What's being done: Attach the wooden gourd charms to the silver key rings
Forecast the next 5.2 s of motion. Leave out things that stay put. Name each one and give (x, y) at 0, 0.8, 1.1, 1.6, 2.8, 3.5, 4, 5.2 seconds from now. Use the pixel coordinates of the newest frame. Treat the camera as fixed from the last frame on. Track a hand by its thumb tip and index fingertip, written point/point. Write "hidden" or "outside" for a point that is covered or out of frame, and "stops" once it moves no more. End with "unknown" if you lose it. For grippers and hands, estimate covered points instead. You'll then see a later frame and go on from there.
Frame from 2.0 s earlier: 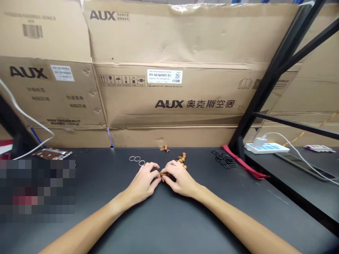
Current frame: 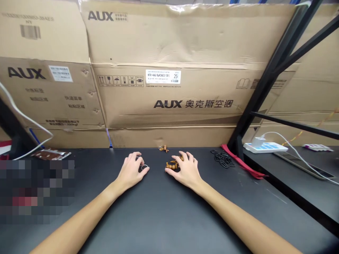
wooden gourd charm: (164, 149) (164, 149) (164, 149) (164, 149) (161, 174) (160, 174) (161, 172) (166, 175)
silver key ring: hidden hidden hidden (161, 148) (154, 175) (155, 175) (156, 174) (159, 176)
left hand: (148, 167)/(143, 167) (145, 165)/(146, 158) (142, 161)/(145, 159) (168, 161)/(165, 152) (157, 179)/(156, 177) (158, 179)/(156, 180) (158, 178)/(158, 181) (158, 179)/(158, 182)
right hand: (167, 170)/(173, 158) (172, 169)/(169, 161) (172, 163)/(170, 161) (172, 160)/(173, 157) (166, 173)/(165, 173) (166, 173)/(165, 175) (167, 170)/(166, 173) (165, 175)/(164, 177)

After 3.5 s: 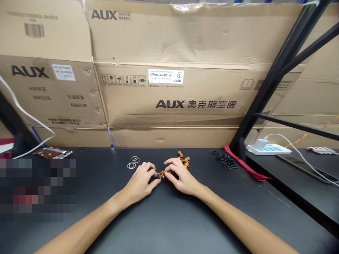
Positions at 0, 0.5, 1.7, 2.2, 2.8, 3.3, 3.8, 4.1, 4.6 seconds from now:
wooden gourd charm: (162, 174) (162, 173) (167, 176) (167, 175) (169, 173) (174, 165) (173, 161) hidden hidden
left hand: (159, 180)/(157, 180) (159, 178)/(159, 181) (160, 180)/(159, 182) (160, 181)/(160, 183) (154, 174)/(154, 175) (154, 175)/(153, 175) (149, 170)/(147, 168) (146, 166)/(143, 166) (160, 181)/(160, 168)
right hand: (167, 173)/(166, 175) (168, 170)/(168, 174) (166, 175)/(165, 178) (165, 176)/(165, 178) (167, 173)/(170, 165) (172, 166)/(174, 155) (177, 162)/(172, 159) (172, 167)/(170, 161) (163, 178)/(161, 166)

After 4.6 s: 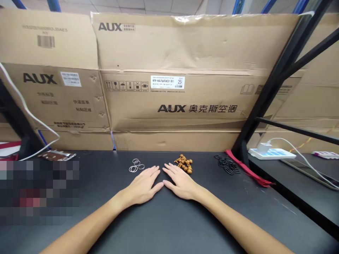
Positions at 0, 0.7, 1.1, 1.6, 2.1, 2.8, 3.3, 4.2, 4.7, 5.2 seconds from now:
wooden gourd charm: hidden hidden hidden hidden hidden hidden hidden (166, 168) (169, 160) (169, 160)

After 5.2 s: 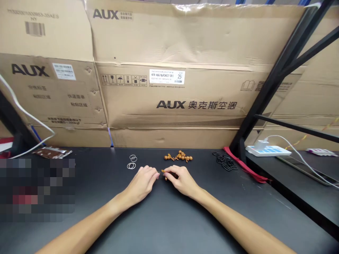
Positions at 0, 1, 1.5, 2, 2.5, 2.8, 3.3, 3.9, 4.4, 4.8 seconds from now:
wooden gourd charm: (165, 173) (166, 180) (166, 181) (167, 183) (168, 185) (168, 186) (170, 184) (170, 187) (169, 187) (163, 178)
silver key ring: (158, 174) (161, 174) (161, 176) (161, 176) (160, 174) (161, 174) (163, 176) (163, 182) (162, 180) (162, 179)
left hand: (158, 174)/(157, 181) (160, 175)/(161, 182) (161, 177)/(161, 183) (161, 175)/(160, 182) (160, 175)/(160, 181) (160, 176)/(160, 181) (161, 177)/(162, 182) (161, 183)/(164, 184) (161, 187)/(162, 183) (159, 180)/(160, 183)
right hand: (165, 173)/(163, 176) (164, 172)/(166, 176) (164, 173)/(165, 175) (164, 174)/(166, 176) (162, 177)/(164, 179) (162, 176)/(165, 180) (166, 175)/(168, 178) (167, 178)/(164, 177) (166, 179)/(166, 182) (164, 178)/(162, 179)

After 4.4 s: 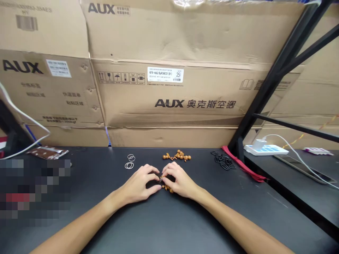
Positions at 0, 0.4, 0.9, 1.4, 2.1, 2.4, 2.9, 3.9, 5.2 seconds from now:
wooden gourd charm: (167, 187) (161, 177) (162, 179) (164, 181) (162, 184) (162, 183) (162, 184) (159, 177) (152, 148)
silver key ring: (160, 180) (160, 179) (160, 179) (159, 178) (159, 179) (159, 179) (157, 177) (153, 174) (146, 148)
left hand: (159, 186)/(161, 183) (157, 180)/(158, 183) (158, 180)/(158, 182) (157, 180)/(158, 183) (159, 183)/(159, 184) (159, 182)/(158, 184) (155, 179)/(157, 183) (154, 177)/(151, 181) (155, 180)/(156, 170)
right hand: (164, 179)/(164, 182) (162, 178)/(160, 179) (163, 178)/(162, 180) (164, 177)/(163, 179) (162, 180)/(161, 182) (162, 179)/(160, 181) (160, 180)/(158, 181) (162, 177)/(167, 181) (160, 182)/(158, 168)

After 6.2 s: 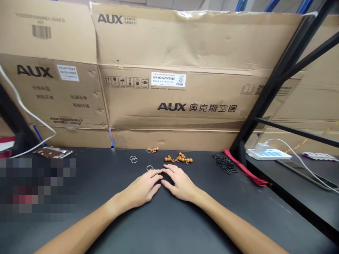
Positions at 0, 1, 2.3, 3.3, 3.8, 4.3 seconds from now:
wooden gourd charm: (168, 159) (168, 159) (168, 159) (165, 168) (168, 172) (170, 174)
silver key ring: (150, 169) hidden hidden (138, 165) stops
left hand: (159, 185)/(166, 178) (157, 181)/(160, 172) (155, 177)/(154, 167) (158, 183)/(162, 178) (157, 179)/(161, 181) (159, 182)/(155, 184)
right hand: (163, 182)/(161, 171) (162, 184)/(161, 180) (164, 178)/(162, 168) (169, 169)/(161, 167) (167, 173)/(166, 169) (165, 174)/(164, 174)

